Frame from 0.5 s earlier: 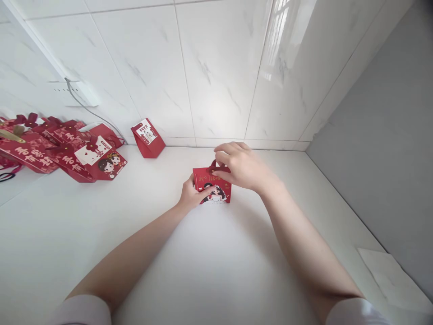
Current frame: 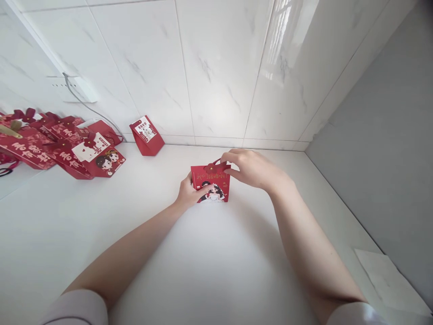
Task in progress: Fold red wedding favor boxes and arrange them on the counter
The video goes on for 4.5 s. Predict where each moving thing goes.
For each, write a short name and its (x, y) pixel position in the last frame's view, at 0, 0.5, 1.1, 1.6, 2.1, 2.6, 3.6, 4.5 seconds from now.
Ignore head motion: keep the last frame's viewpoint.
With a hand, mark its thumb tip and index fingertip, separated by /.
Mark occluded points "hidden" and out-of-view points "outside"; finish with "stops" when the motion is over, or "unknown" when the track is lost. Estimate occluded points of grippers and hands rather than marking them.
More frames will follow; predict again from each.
right hand: (229, 169)/(221, 171) (228, 167)/(228, 170) (218, 163)/(217, 171) (220, 160)/(214, 164) (214, 172)/(216, 176) (214, 172)/(217, 175) (241, 172)/(236, 171) (233, 170)/(230, 167)

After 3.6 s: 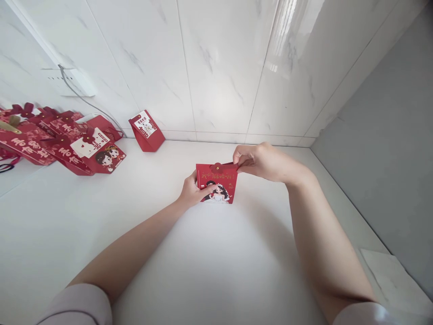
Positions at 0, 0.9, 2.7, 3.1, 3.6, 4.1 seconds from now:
red favor box with bride and groom picture and strap handle: (216, 183) (216, 183) (216, 168) (217, 167) (217, 166) (220, 164)
left hand: (217, 186)/(211, 173) (216, 186)/(210, 174) (203, 173)/(208, 169) (203, 171)/(208, 170) (204, 171)/(210, 170) (209, 178)/(213, 172)
right hand: (244, 169)/(239, 168) (236, 167)/(232, 164) (229, 176)/(222, 177) (230, 175)/(222, 176) (230, 174)/(223, 175) (232, 172)/(225, 174)

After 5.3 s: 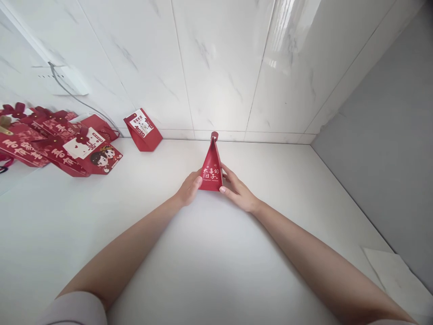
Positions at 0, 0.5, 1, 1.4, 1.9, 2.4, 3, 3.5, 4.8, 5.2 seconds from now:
red favor box with bride and groom picture and strap handle: (212, 168) (213, 167) (213, 169) (213, 170) (209, 178) (214, 177) (214, 174) (213, 169) (214, 167) (216, 164)
left hand: (203, 175)/(214, 171) (202, 174)/(214, 175) (197, 171)/(199, 160) (198, 170)/(203, 166) (196, 174)/(202, 166) (200, 173)/(206, 169) (201, 172)/(204, 173) unknown
right hand: (220, 188)/(222, 163) (219, 188)/(224, 162) (227, 176)/(230, 178) (224, 178)/(221, 175) (222, 185)/(218, 179) (227, 176)/(223, 178) (225, 177)/(224, 178) (221, 182)/(228, 161) (233, 177)/(224, 169) (219, 197)/(210, 196)

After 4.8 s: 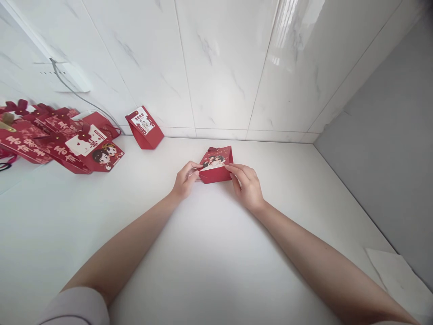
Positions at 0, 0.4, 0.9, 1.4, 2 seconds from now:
left hand: (202, 173)/(203, 167) (197, 171)/(199, 174) (210, 179)/(207, 156) (215, 189)/(202, 154) (188, 164)/(196, 161)
right hand: (234, 175)/(225, 167) (220, 195)/(211, 194) (217, 195)/(208, 194) (225, 181)/(225, 180) (241, 165)/(246, 155)

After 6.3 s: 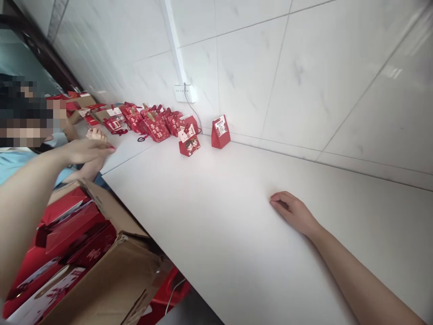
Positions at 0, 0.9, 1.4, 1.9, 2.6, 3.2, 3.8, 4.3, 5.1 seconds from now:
red favor box with white label and clear window: (221, 133) (221, 126) (230, 134) (271, 176) (269, 173) (268, 179) (272, 171) (275, 173) (261, 160)
red favor box with white flap and cartoon couple faces: (189, 141) (189, 141) (189, 141) (189, 141) (215, 140) (299, 138) stops
left hand: (117, 147)/(109, 146) (227, 138)/(207, 131) (232, 148)/(221, 142) (191, 135)/(179, 133) (217, 154)/(205, 151) (260, 185)/(263, 177) (258, 178)/(264, 171) (262, 181)/(264, 181) (251, 165)/(259, 169)
right hand: (274, 203)/(272, 204) (272, 194)/(270, 198) (272, 193)/(269, 195) (274, 194)/(292, 170) (280, 186)/(274, 174) (290, 182)/(279, 181) (286, 182)/(282, 169) (300, 177)/(285, 172) (298, 177)/(282, 181)

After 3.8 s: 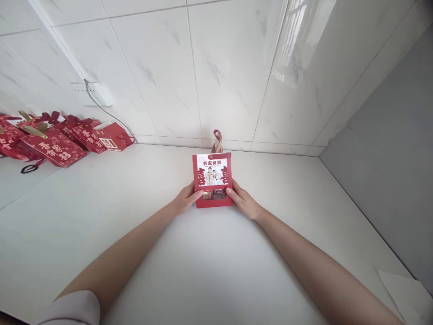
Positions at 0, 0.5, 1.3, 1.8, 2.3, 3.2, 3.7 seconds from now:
red favor box with white label and clear window: (213, 180) (217, 180) (201, 171) (193, 200) (194, 191) (201, 191) (190, 193)
left hand: (203, 191)/(209, 179) (207, 192)/(211, 189) (193, 178)/(204, 178) (181, 197)/(191, 178) (179, 182)/(193, 166) (180, 168)/(190, 166) (176, 164)/(183, 160)
right hand: (228, 188)/(224, 173) (238, 178)/(227, 175) (237, 178)/(226, 185) (235, 180)/(225, 188) (232, 182)/(225, 189) (222, 197)/(223, 205) (223, 196)/(216, 192)

